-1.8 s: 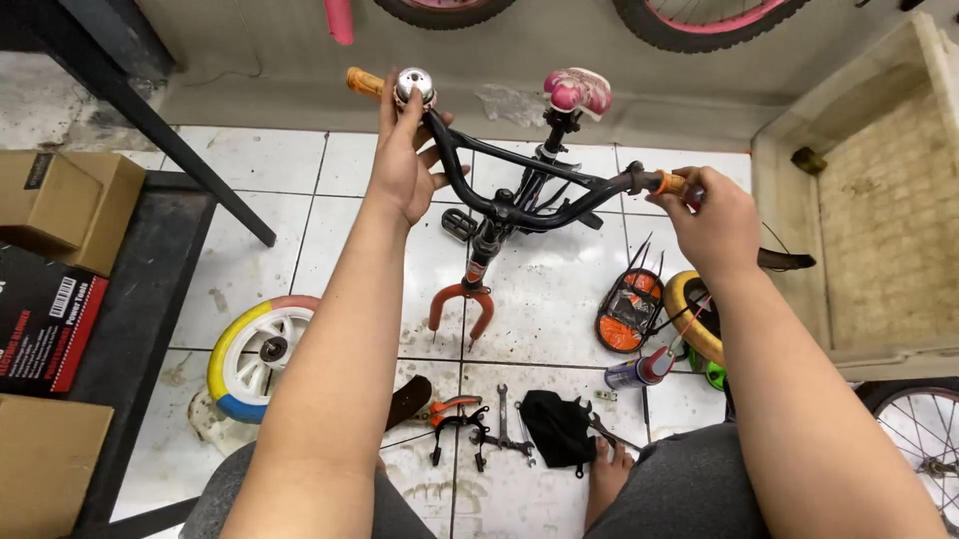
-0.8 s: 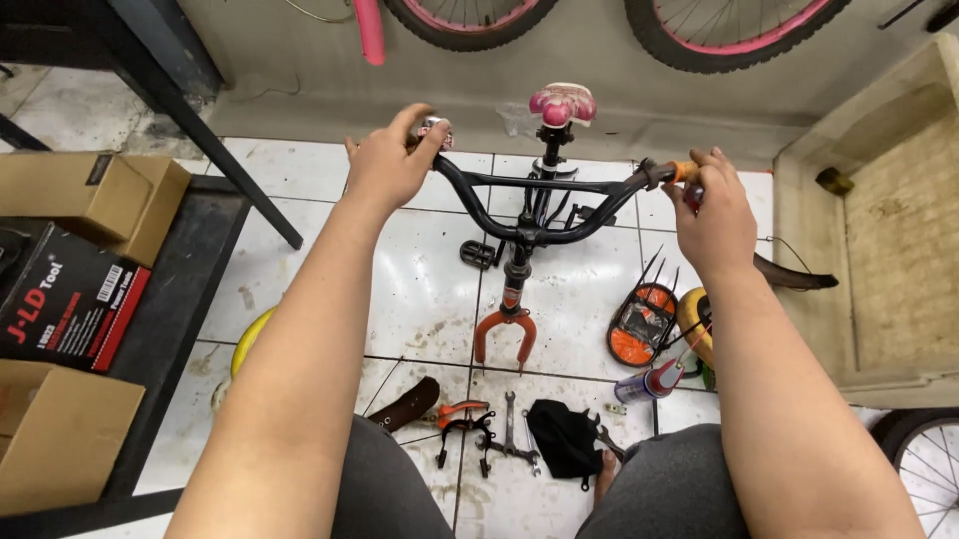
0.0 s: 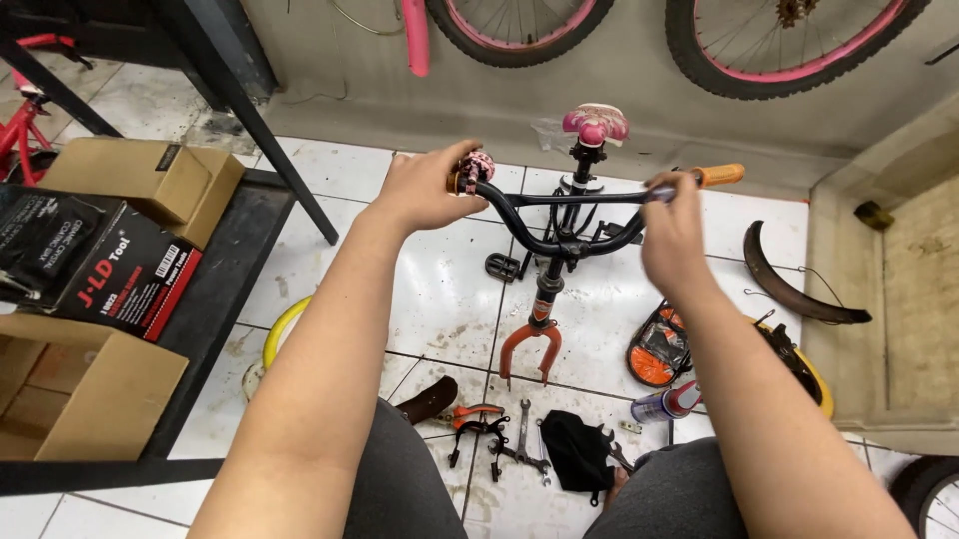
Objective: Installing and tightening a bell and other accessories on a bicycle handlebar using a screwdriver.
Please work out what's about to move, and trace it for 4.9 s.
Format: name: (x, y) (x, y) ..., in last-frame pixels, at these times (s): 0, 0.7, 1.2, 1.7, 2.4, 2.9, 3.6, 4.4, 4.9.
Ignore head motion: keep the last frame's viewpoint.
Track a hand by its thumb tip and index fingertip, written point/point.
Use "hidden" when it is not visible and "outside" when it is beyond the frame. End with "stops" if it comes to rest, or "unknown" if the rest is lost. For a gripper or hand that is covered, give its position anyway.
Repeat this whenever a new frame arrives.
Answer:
red-handled screwdriver: (661, 193) (542, 243) (526, 235) (497, 251) (475, 242) stops
left hand: (483, 207)/(476, 149) (473, 208)/(471, 143) (472, 202)/(478, 152) (461, 201)/(479, 156) (479, 178)/(470, 162) stops
right hand: (645, 217)/(646, 191) (530, 254)/(528, 236) (503, 243)/(514, 230) (506, 247)/(511, 245) (488, 245)/(480, 241) (489, 239)/(480, 233) stops

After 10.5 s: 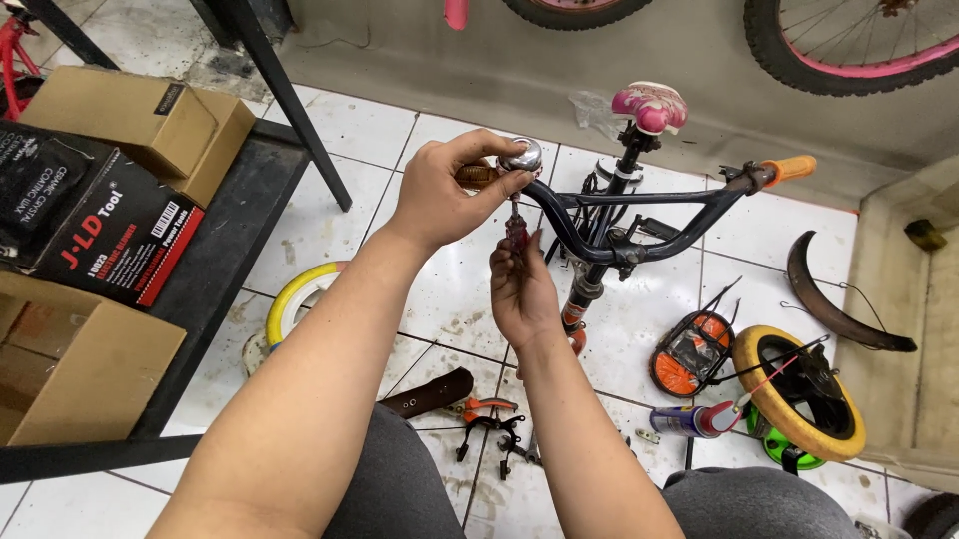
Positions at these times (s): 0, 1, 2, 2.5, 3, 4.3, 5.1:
left hand: (526, 179)/(520, 157) (527, 189)/(510, 139) stops
right hand: (541, 232)/(513, 237) (515, 249)/(504, 237) (513, 244)/(506, 234) (519, 240)/(503, 237) (516, 240)/(503, 237) (521, 233)/(506, 238) (523, 230)/(505, 224)

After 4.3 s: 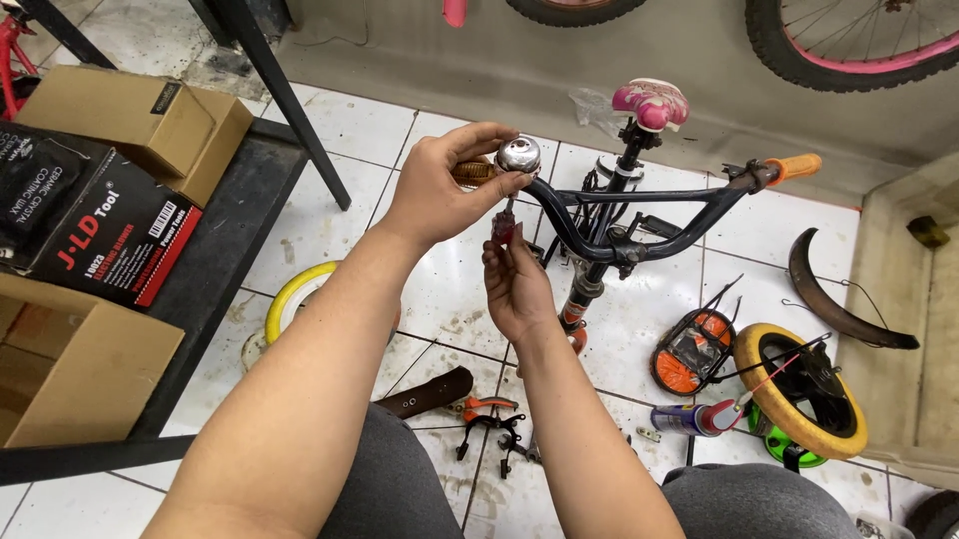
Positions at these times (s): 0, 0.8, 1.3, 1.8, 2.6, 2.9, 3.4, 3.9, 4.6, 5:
right hand: (521, 232)/(507, 237) (524, 229)/(506, 222) (522, 233)/(500, 230) (523, 234)/(506, 231) (525, 237)/(516, 226) (523, 240)/(516, 232) (517, 235)/(513, 225) (518, 233)/(510, 221) (523, 233)/(510, 231) (521, 234)/(521, 221)

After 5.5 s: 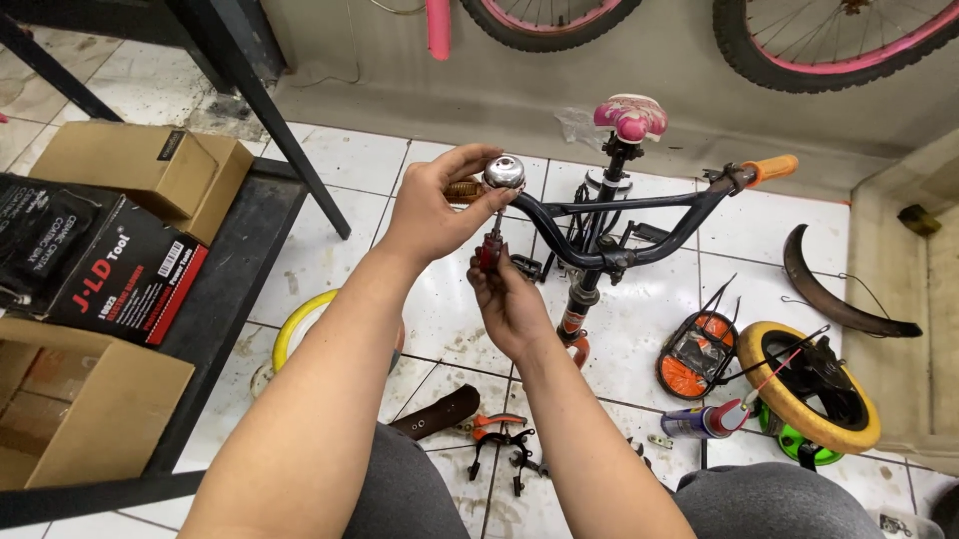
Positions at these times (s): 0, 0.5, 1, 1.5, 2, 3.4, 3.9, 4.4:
right hand: (509, 247)/(487, 251) (512, 255)/(509, 241) (509, 243)/(481, 249) (516, 249)/(510, 229) (522, 239)/(489, 259) (510, 236)/(488, 255) (515, 241)/(490, 234) (514, 246)/(495, 245)

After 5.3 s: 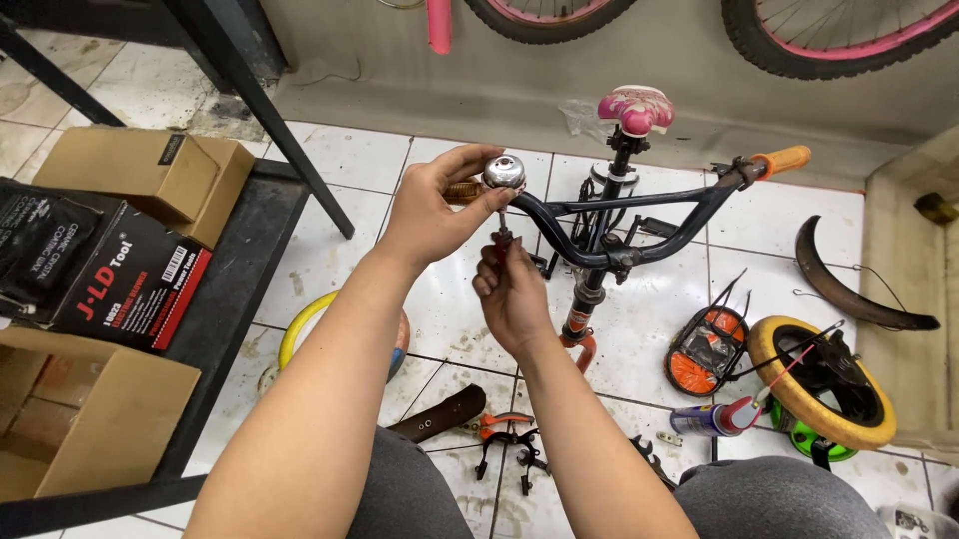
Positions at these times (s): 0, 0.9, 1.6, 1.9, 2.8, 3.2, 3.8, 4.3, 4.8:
right hand: (520, 235)/(498, 236) (514, 232)/(492, 255) (521, 234)/(503, 257) (508, 235)/(500, 265) (507, 231)/(489, 229) (513, 231)/(490, 234) (519, 229)/(490, 244) (518, 226)/(501, 230) (520, 214)/(507, 245)

